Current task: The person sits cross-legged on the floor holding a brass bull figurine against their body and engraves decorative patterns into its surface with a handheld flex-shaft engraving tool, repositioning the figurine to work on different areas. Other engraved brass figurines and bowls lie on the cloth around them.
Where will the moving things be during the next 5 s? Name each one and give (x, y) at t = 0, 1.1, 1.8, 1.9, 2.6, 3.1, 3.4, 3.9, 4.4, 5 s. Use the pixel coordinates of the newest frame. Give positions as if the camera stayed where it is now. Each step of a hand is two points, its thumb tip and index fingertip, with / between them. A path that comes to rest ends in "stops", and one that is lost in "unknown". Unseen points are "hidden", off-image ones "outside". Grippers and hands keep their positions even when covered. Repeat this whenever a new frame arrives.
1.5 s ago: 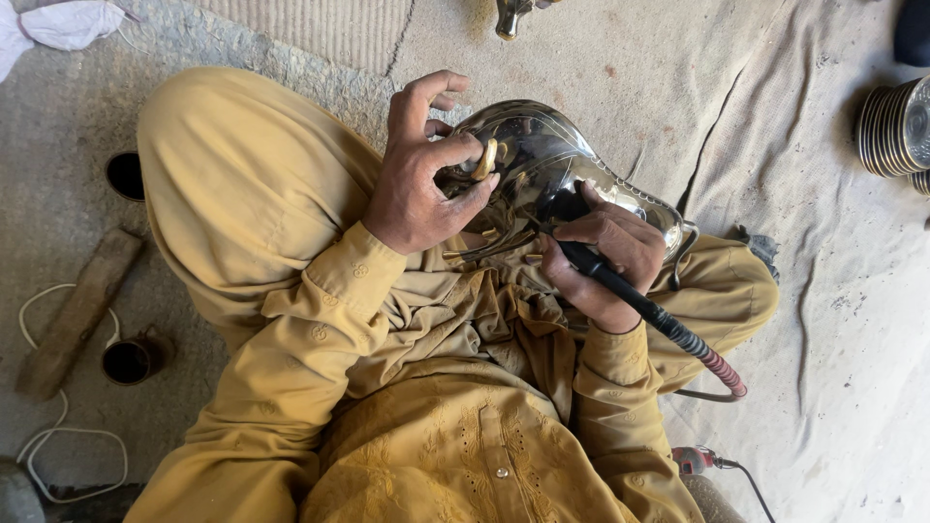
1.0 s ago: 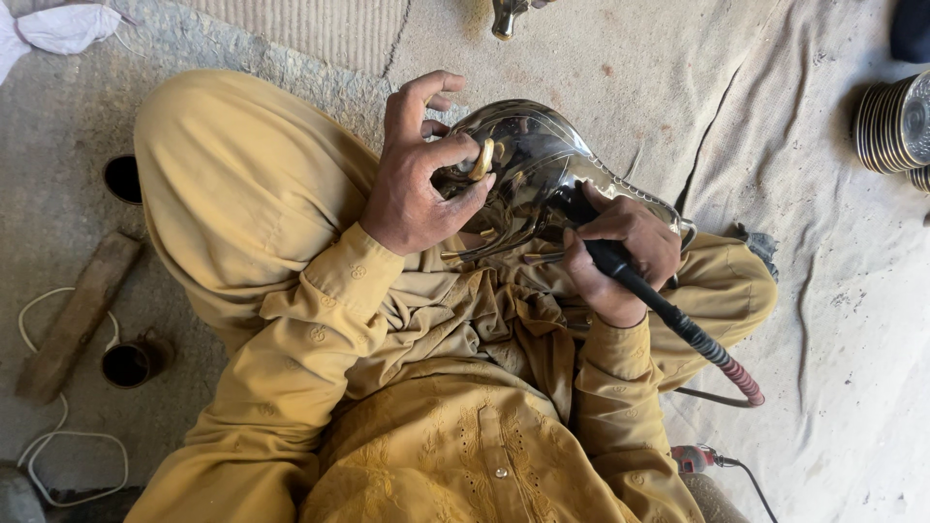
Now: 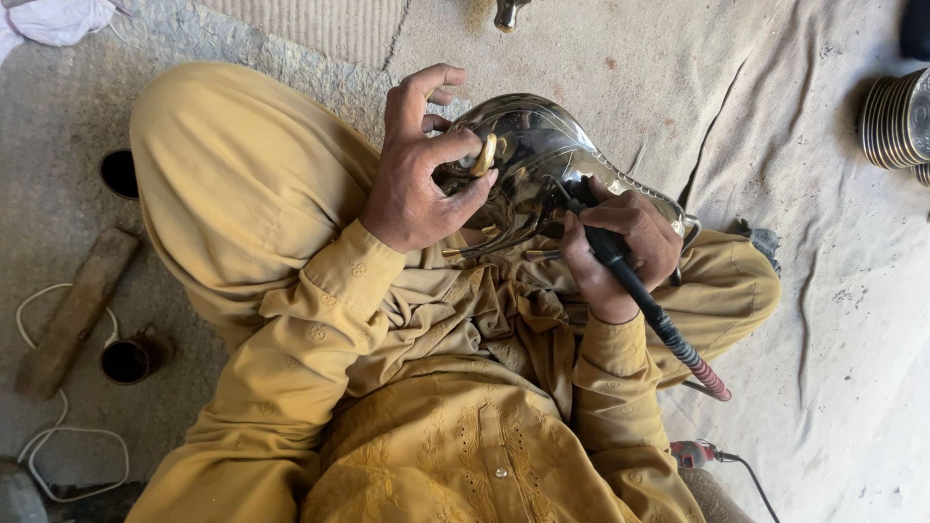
left hand: (490, 178)/(479, 163) (492, 177)/(483, 164) (491, 178)/(482, 164) (491, 178)/(482, 164) (489, 180)/(482, 164) (488, 179)/(479, 166) (488, 178)/(478, 164) (493, 182)/(486, 166) (493, 185)/(482, 170) (494, 197)/(482, 185)
right hand: (570, 213)/(590, 218) (560, 224)/(577, 228) (554, 225)/(570, 227) (557, 224)/(573, 226) (562, 224)/(579, 230) (567, 223)/(582, 231) (565, 217)/(583, 223) (566, 210)/(585, 215) (563, 219)/(584, 222) (592, 219)/(609, 226)

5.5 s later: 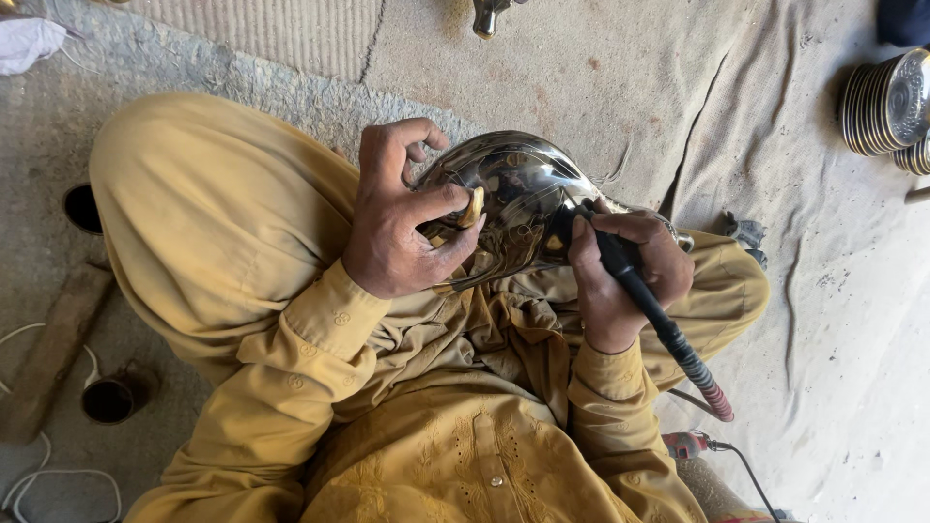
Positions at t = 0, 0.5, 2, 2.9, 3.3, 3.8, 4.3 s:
black flex-shaft engraving tool: (626, 276) (620, 278) (597, 282) (587, 295) (585, 295) (581, 295) (574, 301)
right hand: (587, 221)/(603, 224) (576, 222)/(594, 226) (556, 231)/(575, 236) (540, 245)/(562, 248) (535, 248)/(556, 251) (530, 249)/(554, 248) (522, 255)/(539, 254)

